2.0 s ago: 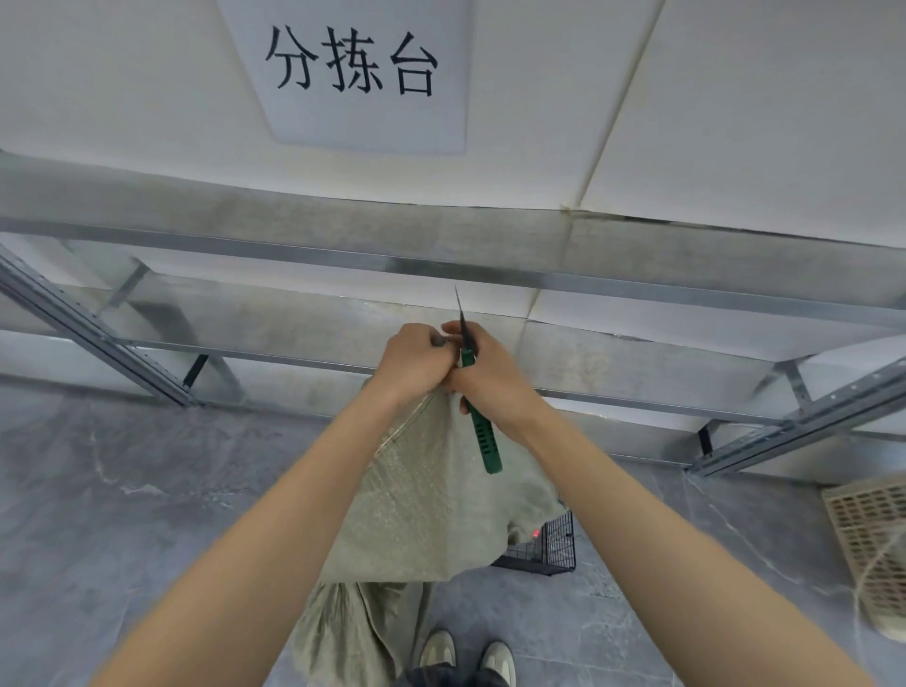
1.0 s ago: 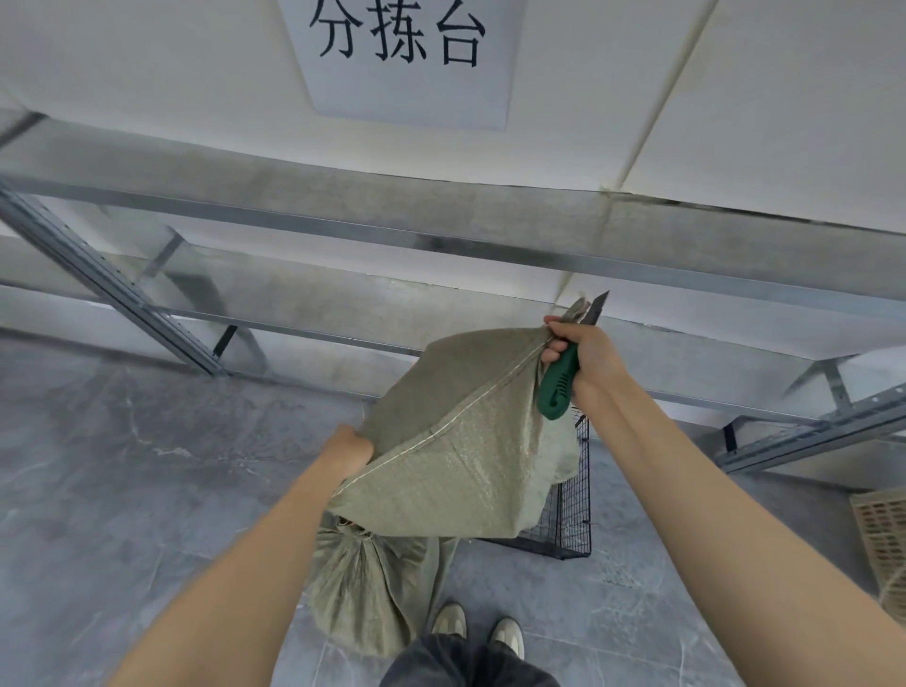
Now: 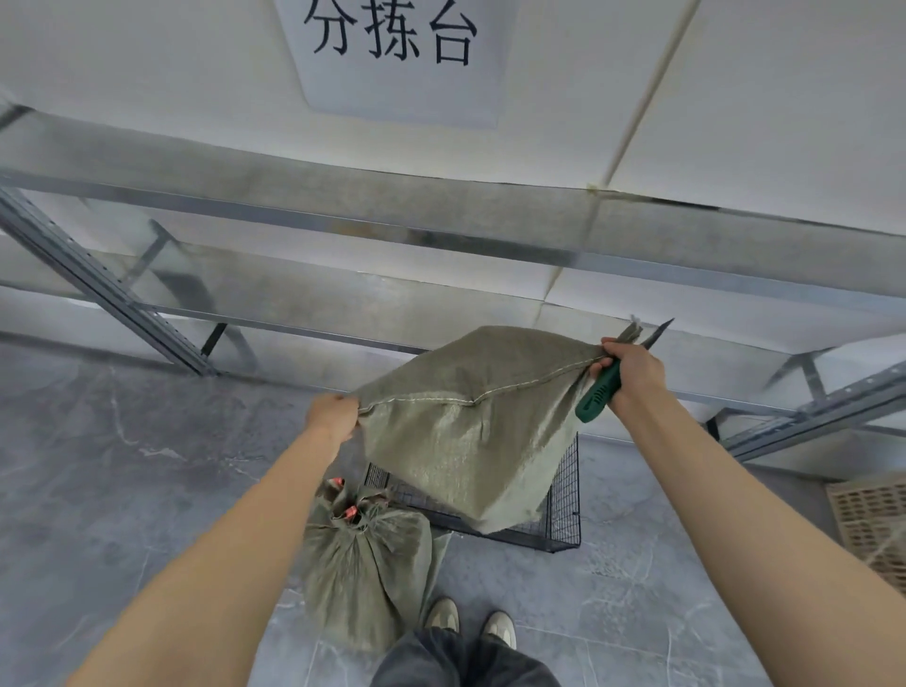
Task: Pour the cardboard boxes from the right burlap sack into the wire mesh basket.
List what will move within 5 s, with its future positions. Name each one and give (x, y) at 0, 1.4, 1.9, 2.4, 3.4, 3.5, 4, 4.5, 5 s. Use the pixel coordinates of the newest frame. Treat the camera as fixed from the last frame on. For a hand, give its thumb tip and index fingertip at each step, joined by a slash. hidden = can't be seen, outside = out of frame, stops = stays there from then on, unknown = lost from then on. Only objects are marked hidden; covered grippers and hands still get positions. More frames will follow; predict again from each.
green woven sack: (478, 418) (510, 375) (514, 373) (516, 374) (519, 356) (519, 358) (530, 351) (527, 327) (523, 337)
green utility knife: (619, 373) (671, 350) (677, 330) (688, 321) (718, 302) (729, 299) (750, 307) (771, 278) (795, 286)
flat labeled cardboard box: hidden hidden hidden hidden hidden hidden (538, 489) (566, 490) (566, 490)
light printed cardboard box: hidden hidden hidden hidden hidden hidden hidden (547, 506) (559, 539)
left hand: (350, 404)/(360, 409) (397, 261)/(402, 279) (387, 256)/(396, 271) (393, 252)/(400, 270) (358, 244)/(371, 248) (349, 241)/(363, 241) (383, 243)/(405, 234) (370, 187)/(337, 211) (331, 183)/(326, 181)
right hand: (603, 349)/(602, 345) (668, 302)/(662, 308) (677, 293)/(669, 293) (679, 288)/(672, 288) (716, 265)/(707, 270) (730, 263)/(723, 268) (747, 270)/(742, 269) (729, 241)/(767, 218) (767, 249)/(779, 245)

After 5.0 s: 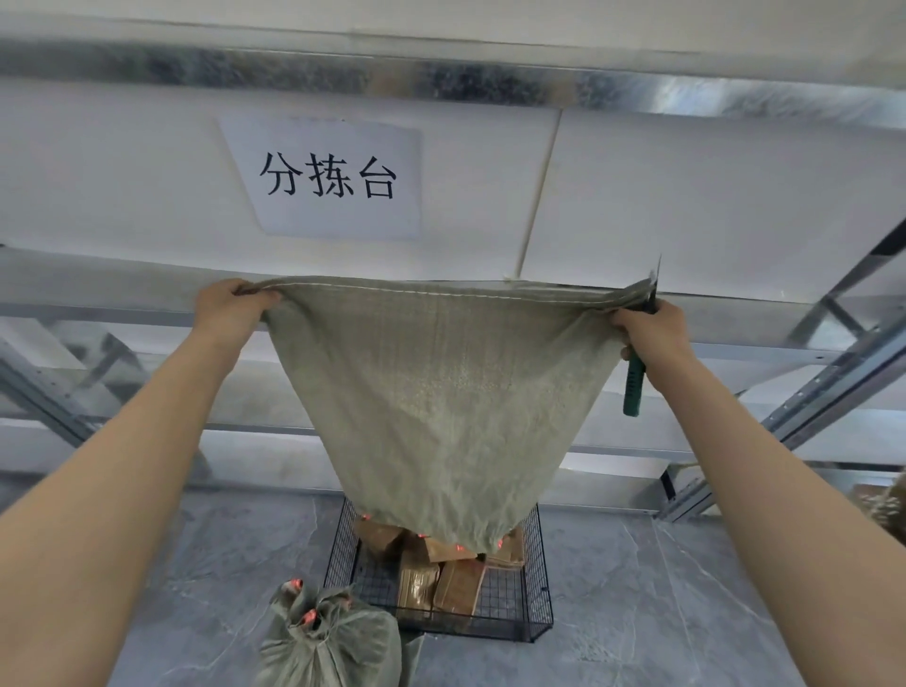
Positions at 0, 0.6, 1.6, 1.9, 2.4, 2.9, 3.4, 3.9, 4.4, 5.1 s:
green woven sack: (444, 404) (433, 428) (427, 416) (431, 418) (457, 416) (456, 437) (427, 437) (425, 439) (447, 432) (414, 451)
green utility knife: (641, 344) (593, 360) (512, 354) (527, 340) (572, 340) (604, 332) (583, 337) (570, 333) (579, 328) (559, 348)
left hand: (277, 294)/(273, 293) (321, 298)/(323, 307) (448, 300)/(483, 290) (426, 291)/(445, 267) (392, 314)/(387, 293) (390, 306)/(384, 303) (354, 299)/(377, 273) (372, 303)/(379, 272) (385, 311)/(373, 318) (329, 271)/(320, 264)
right hand: (617, 319)/(623, 315) (578, 319)/(580, 332) (461, 334)/(465, 317) (492, 303)/(495, 298) (538, 306)/(544, 303) (569, 293)/(581, 295) (541, 285)/(563, 288) (551, 310)/(535, 273) (540, 311)/(551, 312) (508, 298)/(518, 280)

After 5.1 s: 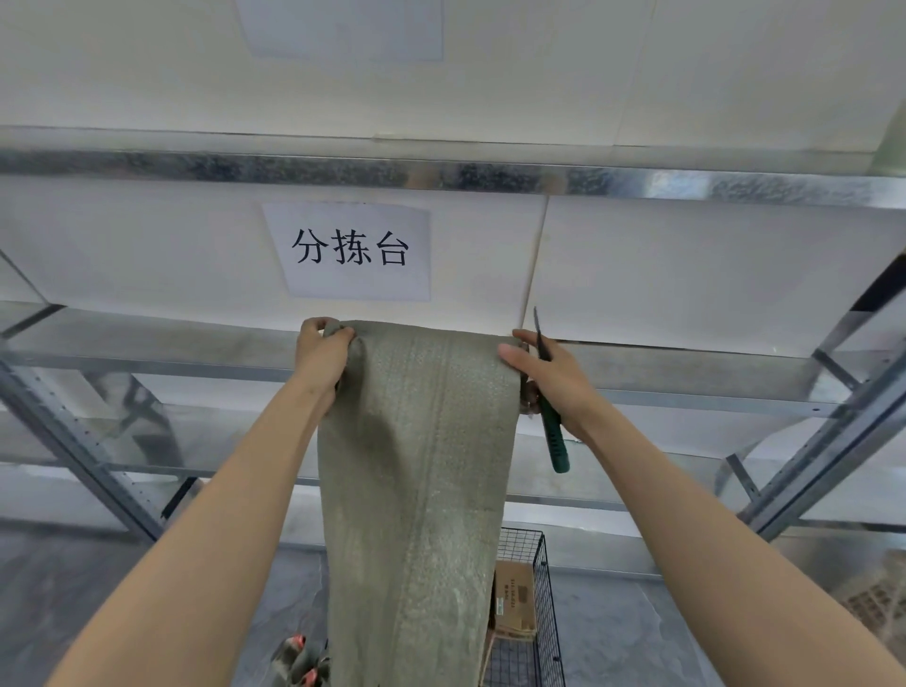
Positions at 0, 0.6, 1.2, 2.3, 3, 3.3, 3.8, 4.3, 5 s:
green woven sack: (416, 489) (428, 485) (448, 486) (456, 476) (425, 493) (444, 494) (462, 495) (461, 484) (466, 467)
green utility knife: (546, 394) (545, 384) (558, 372) (567, 377) (562, 384) (567, 374) (582, 378) (582, 368) (561, 378)
left hand: (347, 327)/(340, 321) (354, 337)/(353, 325) (348, 339)/(374, 304) (386, 340)/(383, 346) (370, 334)/(375, 340) (360, 334)/(370, 331) (400, 357)/(395, 302) (363, 338)/(388, 304) (382, 370)/(355, 356)
right hand: (499, 350)/(509, 335) (506, 356)/(509, 320) (528, 343)/(524, 326) (517, 336)/(516, 338) (506, 361)/(520, 357) (518, 348)/(528, 348) (550, 343)/(542, 322) (553, 349)/(543, 324) (498, 377)/(503, 345)

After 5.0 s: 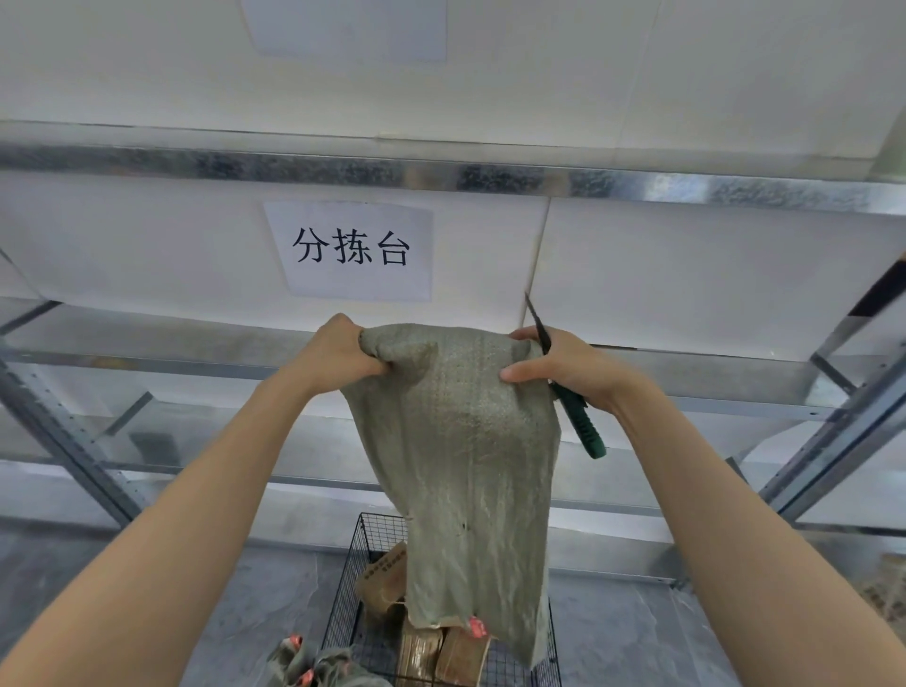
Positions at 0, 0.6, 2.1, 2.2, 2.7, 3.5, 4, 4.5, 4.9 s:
green woven sack: (467, 467) (451, 475) (476, 432) (477, 426) (476, 455) (484, 474) (462, 473) (480, 457) (475, 441)
green utility knife: (563, 380) (577, 374) (592, 386) (597, 385) (597, 386) (589, 347) (594, 395) (600, 376) (589, 383)
left hand: (384, 370)/(358, 355) (372, 362)/(377, 343) (354, 373)/(366, 372) (360, 368)/(370, 366) (367, 336)/(378, 338) (396, 326)/(390, 314) (385, 380)/(394, 358) (356, 351)/(355, 343) (384, 362)/(392, 338)
right hand: (501, 378)/(506, 346) (526, 357)/(527, 352) (556, 383)/(532, 356) (556, 376)/(547, 365) (557, 341)/(551, 339) (552, 338)/(550, 346) (550, 391)/(530, 348) (565, 349)/(552, 314) (535, 350)/(533, 331)

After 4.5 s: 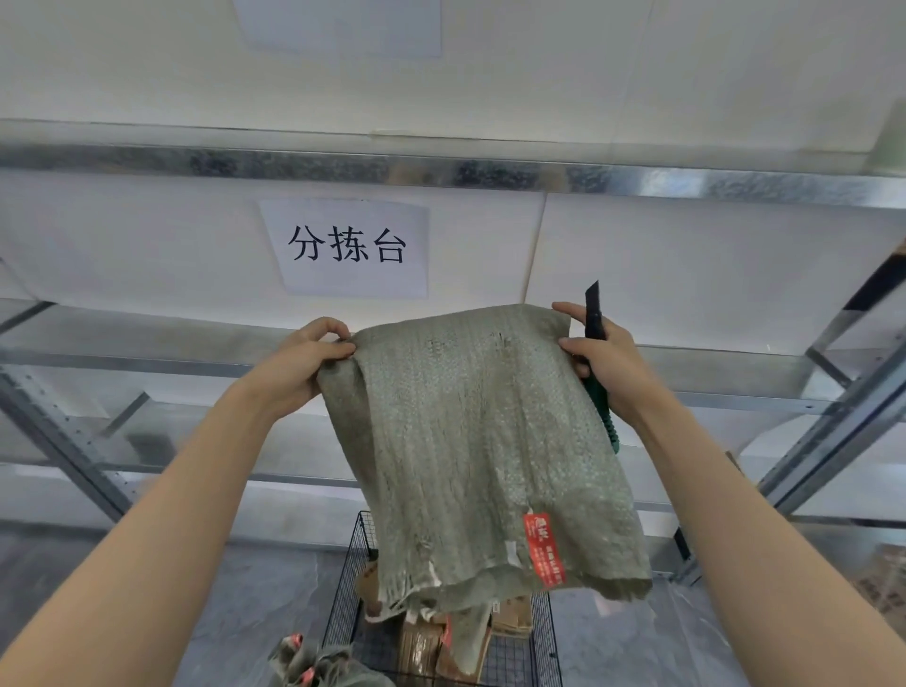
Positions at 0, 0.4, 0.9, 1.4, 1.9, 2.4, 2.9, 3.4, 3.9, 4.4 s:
green woven sack: (478, 453) (474, 438) (465, 437) (460, 422) (464, 421) (463, 411) (429, 396) (445, 394) (455, 391) (438, 382)
green utility knife: (597, 371) (587, 379) (580, 384) (582, 392) (609, 391) (602, 398) (583, 409) (593, 390) (589, 386) (589, 381)
left hand: (353, 349)/(352, 340) (381, 359)/(390, 336) (370, 379)/(387, 356) (373, 355)/(366, 358) (347, 343)/(359, 334) (375, 351)/(347, 307) (341, 355)/(362, 310) (370, 366)/(379, 350) (355, 369)/(357, 382) (350, 375)/(339, 373)
right hand: (563, 344)/(550, 310) (532, 346)/(530, 327) (532, 358)/(520, 317) (536, 391)/(523, 356) (565, 355)/(571, 355) (572, 345)/(570, 344) (523, 393)/(525, 333) (551, 363)/(532, 334) (556, 366)/(533, 335) (532, 370)/(533, 345)

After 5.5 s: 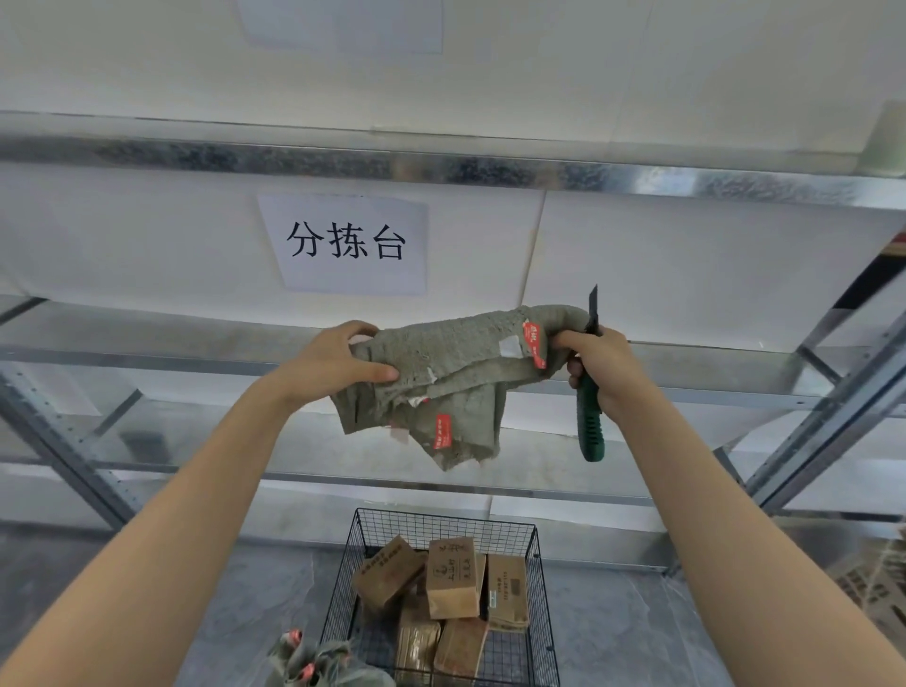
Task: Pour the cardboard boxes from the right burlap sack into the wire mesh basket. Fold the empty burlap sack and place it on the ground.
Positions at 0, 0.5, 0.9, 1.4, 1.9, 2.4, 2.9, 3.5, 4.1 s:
green woven sack: (453, 373) (403, 366) (330, 395) (144, 573) outside outside outside outside outside
green utility knife: (589, 378) (533, 381) (466, 391) (338, 487) (76, 628) outside outside outside outside
left hand: (401, 370)/(388, 336) (329, 361)/(333, 355) (241, 407)/(248, 400) outside outside outside outside outside outside
right hand: (550, 345)/(559, 342) (503, 338)/(512, 338) (429, 348)/(438, 350) (282, 455)/(291, 454) outside outside outside outside outside

